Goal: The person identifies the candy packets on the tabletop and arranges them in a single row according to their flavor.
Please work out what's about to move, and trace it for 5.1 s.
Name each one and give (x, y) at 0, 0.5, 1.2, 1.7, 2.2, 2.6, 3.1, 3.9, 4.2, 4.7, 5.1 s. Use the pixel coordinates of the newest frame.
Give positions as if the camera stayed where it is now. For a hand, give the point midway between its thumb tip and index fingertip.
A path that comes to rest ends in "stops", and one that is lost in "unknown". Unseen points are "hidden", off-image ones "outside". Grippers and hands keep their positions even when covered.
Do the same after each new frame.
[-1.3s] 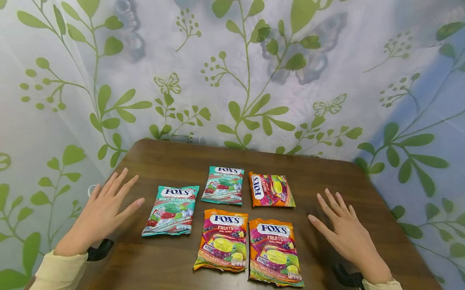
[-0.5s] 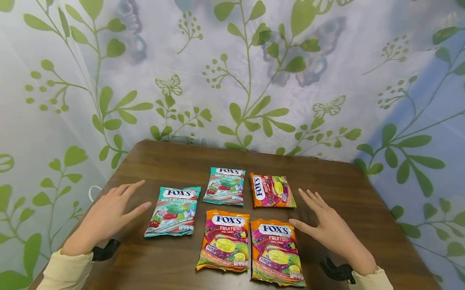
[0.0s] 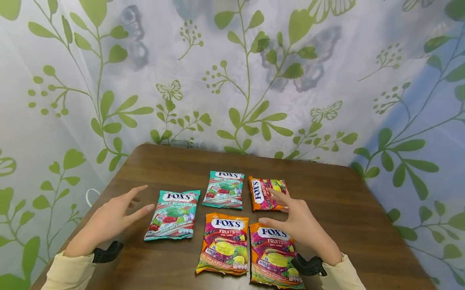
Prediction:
teal Fox's mint candy packet: (174, 215) (174, 215) (174, 215) (174, 216) (174, 215) (174, 215) (172, 214) (162, 185) (154, 176) (149, 167) (145, 164)
left hand: (153, 198) (158, 201) (158, 206) (162, 207) (165, 208) (167, 209) (167, 208) (155, 181) (146, 171) (139, 163) (135, 160)
right hand: (268, 206) (236, 209) (202, 210) (196, 211) (190, 214) (190, 214) (188, 212) (175, 188) (168, 178) (161, 172) (156, 169)

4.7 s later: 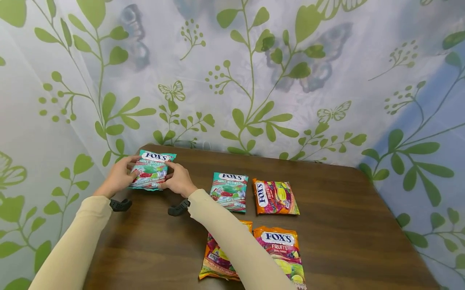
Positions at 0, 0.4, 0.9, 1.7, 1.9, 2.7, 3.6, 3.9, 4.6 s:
left hand: (142, 165) (138, 162) (138, 163) (140, 165) (140, 164) (173, 160) (204, 176) (211, 184) (216, 189)
right hand: (164, 174) (158, 171) (159, 174) (163, 175) (163, 174) (178, 175) (213, 185) (226, 189) (240, 191)

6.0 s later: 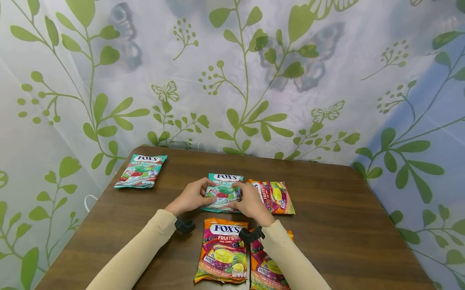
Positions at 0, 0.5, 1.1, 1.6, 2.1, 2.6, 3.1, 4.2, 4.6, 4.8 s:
teal Fox's mint candy packet: (223, 193) (221, 192) (209, 182) (198, 176) (192, 172) (188, 173) (185, 174) stops
left hand: (218, 193) (216, 192) (203, 181) (193, 174) (187, 171) (182, 171) (179, 173) stops
right hand: (233, 195) (231, 194) (219, 183) (209, 176) (202, 173) (198, 174) (195, 176) stops

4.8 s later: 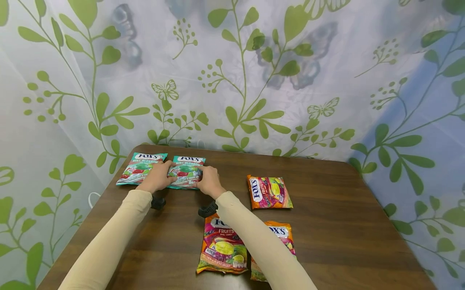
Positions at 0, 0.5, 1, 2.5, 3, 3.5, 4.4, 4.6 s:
left hand: (179, 172) (179, 173) (190, 169) (250, 188) (256, 189) (260, 191) stops
right hand: (196, 176) (200, 177) (210, 185) (289, 186) (290, 188) (288, 189) stops

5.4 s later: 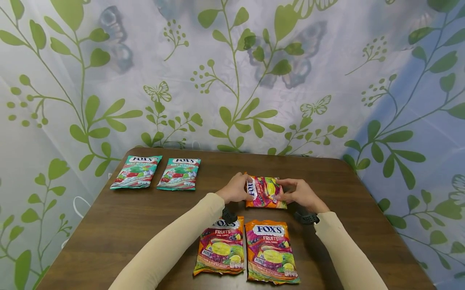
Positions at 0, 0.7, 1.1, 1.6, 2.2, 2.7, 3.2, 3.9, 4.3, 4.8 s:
orange Fox's fruit candy packet: (264, 192) (250, 186) (242, 182) (231, 175) (225, 171) (222, 173) stops
left hand: (256, 191) (245, 180) (238, 173) (233, 165) (231, 161) (228, 164) (228, 165) (228, 165) (228, 165) (231, 159)
right hand: (279, 190) (268, 188) (257, 188) (242, 184) (229, 181) (225, 182) (224, 183) (226, 185) (225, 190) (229, 187)

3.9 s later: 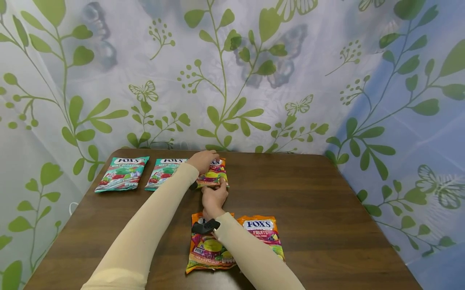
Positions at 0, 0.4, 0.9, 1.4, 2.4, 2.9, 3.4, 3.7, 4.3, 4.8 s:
left hand: (217, 164) (216, 164) (220, 157) (217, 170) (205, 213) (203, 223) (205, 229) stops
right hand: (215, 183) (215, 188) (219, 185) (228, 203) (233, 234) (231, 236) (228, 238) stops

